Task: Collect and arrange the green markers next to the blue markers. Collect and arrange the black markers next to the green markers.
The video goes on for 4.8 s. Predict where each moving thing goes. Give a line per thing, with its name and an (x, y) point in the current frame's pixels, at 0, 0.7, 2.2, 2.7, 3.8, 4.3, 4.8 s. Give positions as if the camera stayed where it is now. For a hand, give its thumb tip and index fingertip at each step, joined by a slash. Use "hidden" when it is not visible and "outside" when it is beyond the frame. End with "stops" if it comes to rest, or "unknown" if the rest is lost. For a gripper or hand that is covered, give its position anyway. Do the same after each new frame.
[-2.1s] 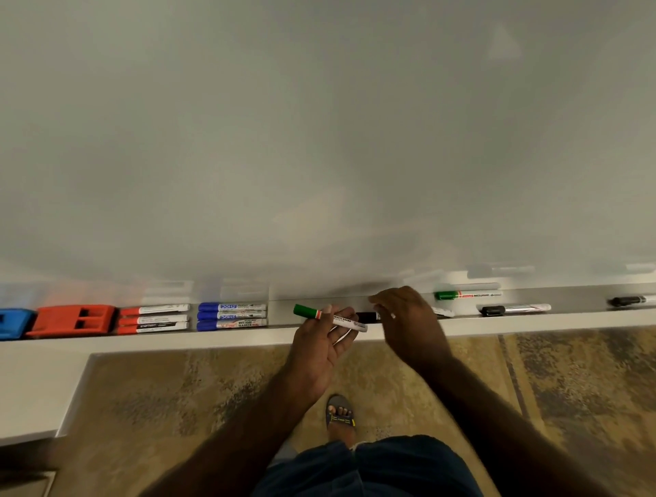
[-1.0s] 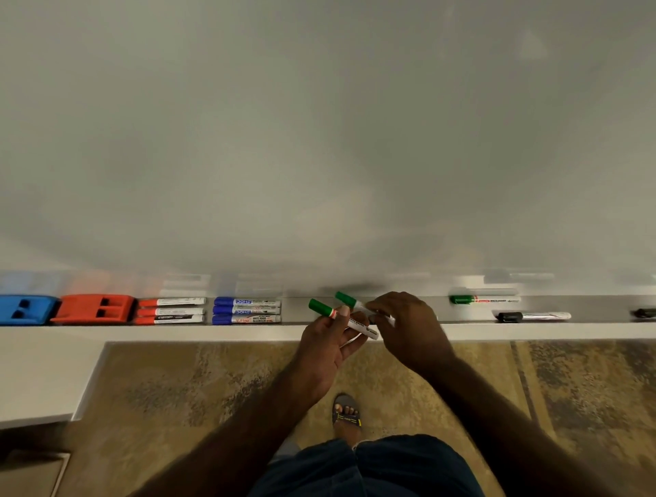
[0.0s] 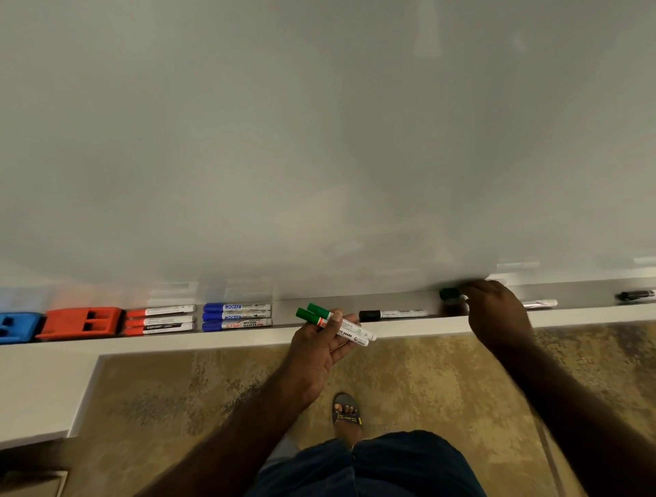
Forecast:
green-capped marker: (333, 328) (329, 332) (296, 331) (314, 318) (309, 320) (310, 321) (323, 321)
green-capped marker: (342, 323) (335, 328) (297, 327) (312, 312) (310, 312) (313, 312) (322, 312)
green-capped marker: (467, 294) (414, 294) (305, 316) (319, 303) (309, 303) stops
left hand: (338, 316)/(344, 317) (335, 319)/(340, 320) (298, 317)/(297, 313) (272, 303)/(283, 303) (274, 305)/(282, 310) (276, 306)/(283, 311) (280, 303)/(285, 310)
right hand: (481, 315)/(465, 299) (419, 303)/(412, 288) (324, 321)/(330, 308) (336, 309)/(341, 298) (341, 316)/(340, 298) (343, 317)/(339, 302) (366, 307)/(356, 292)

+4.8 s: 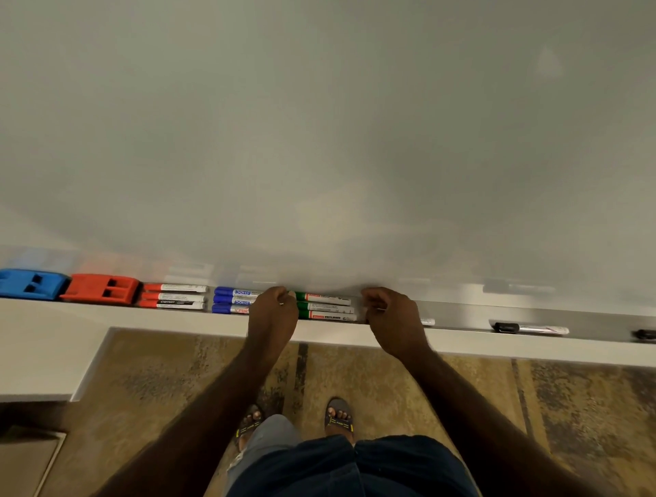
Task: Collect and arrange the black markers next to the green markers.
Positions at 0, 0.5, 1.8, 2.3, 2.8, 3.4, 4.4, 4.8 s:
black-capped marker: (425, 322) (397, 320) (402, 324) (420, 321) (434, 328) (437, 339) (486, 336) (506, 343)
black-capped marker: (531, 329) (531, 329) (531, 329) (534, 329) (531, 330) (530, 331) (510, 332) (524, 343)
left hand: (290, 294)/(294, 301) (329, 296)/(334, 300) (409, 315)/(420, 320) (426, 313)/(437, 319) (441, 319)/(451, 327) (446, 332)/(454, 340) (506, 333)/(512, 337) (528, 337)/(528, 341)
right hand: (373, 308)/(365, 293) (411, 319)/(397, 315) (433, 328)/(429, 321) (534, 358)/(510, 324) (534, 356)/(505, 329) (558, 341)/(528, 324) (523, 345)/(510, 329) (564, 366)/(540, 337)

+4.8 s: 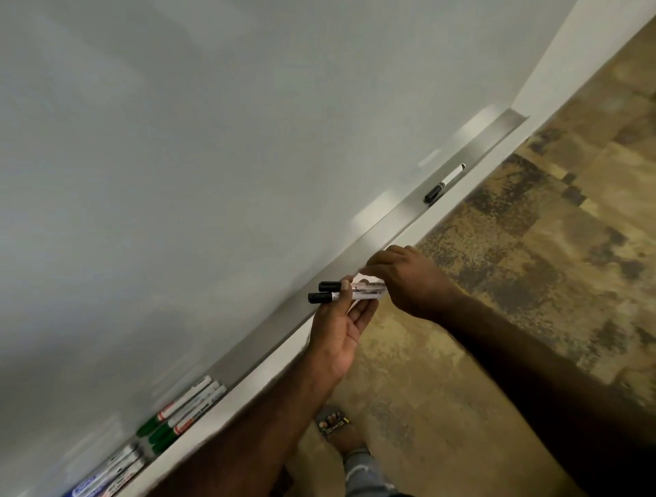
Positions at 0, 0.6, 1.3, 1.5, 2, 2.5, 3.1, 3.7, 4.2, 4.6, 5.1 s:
black-capped marker: (345, 296) (366, 288) (365, 291) (362, 292) (364, 290) (350, 296) (273, 337) (248, 366) (245, 368) (240, 366) (261, 350)
black-capped marker: (353, 288) (382, 275) (381, 277) (378, 277) (380, 276) (365, 286) (273, 332) (238, 365) (233, 370) (226, 367) (244, 352)
black-capped marker: (445, 183) (447, 182) (452, 183) (449, 185) (428, 203) (366, 255) (292, 315) (271, 333) (267, 335) (262, 330) (275, 322)
left hand: (349, 283)/(357, 281) (368, 278)/(374, 273) (368, 282)/(371, 277) (365, 283)/(369, 277) (367, 281)/(372, 277) (353, 284)/(361, 284) (278, 320)/(289, 315) (244, 353)/(260, 343) (241, 357)/(255, 350) (232, 356)/(237, 349) (227, 350)/(236, 346)
right hand: (389, 280)/(362, 270) (452, 214)/(430, 200) (457, 194)/(436, 193) (457, 195)/(432, 191) (442, 209)/(417, 205) (366, 253)/(351, 240) (291, 314)/(273, 314) (276, 343)/(281, 327) (273, 349)/(275, 331) (266, 343)/(270, 326) (279, 334)/(280, 319)

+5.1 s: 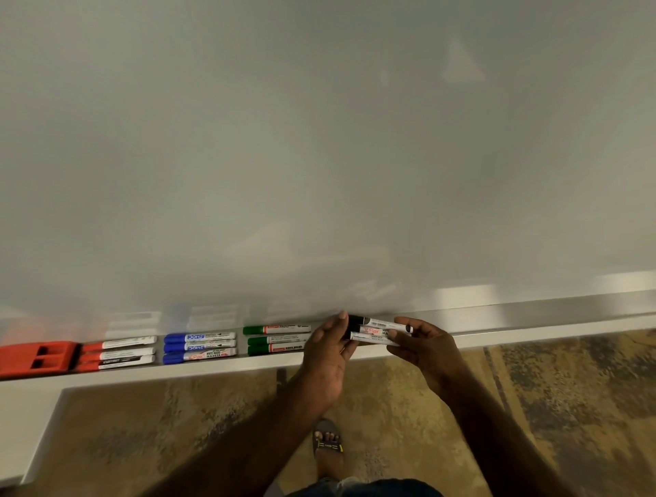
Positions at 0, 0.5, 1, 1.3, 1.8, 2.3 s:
black-capped marker: (380, 324) (381, 319) (373, 321) (369, 321) (367, 322) (362, 324)
left hand: (347, 319)/(348, 320) (344, 319)/(342, 318) (342, 319)/(343, 330) (340, 323)/(343, 333) (343, 324)/(332, 316) (338, 324)/(324, 314)
right hand: (392, 336)/(394, 325) (390, 327)/(394, 316) (382, 325)/(391, 311) (396, 329)/(392, 323) (398, 336)/(391, 320) (392, 337)/(387, 321)

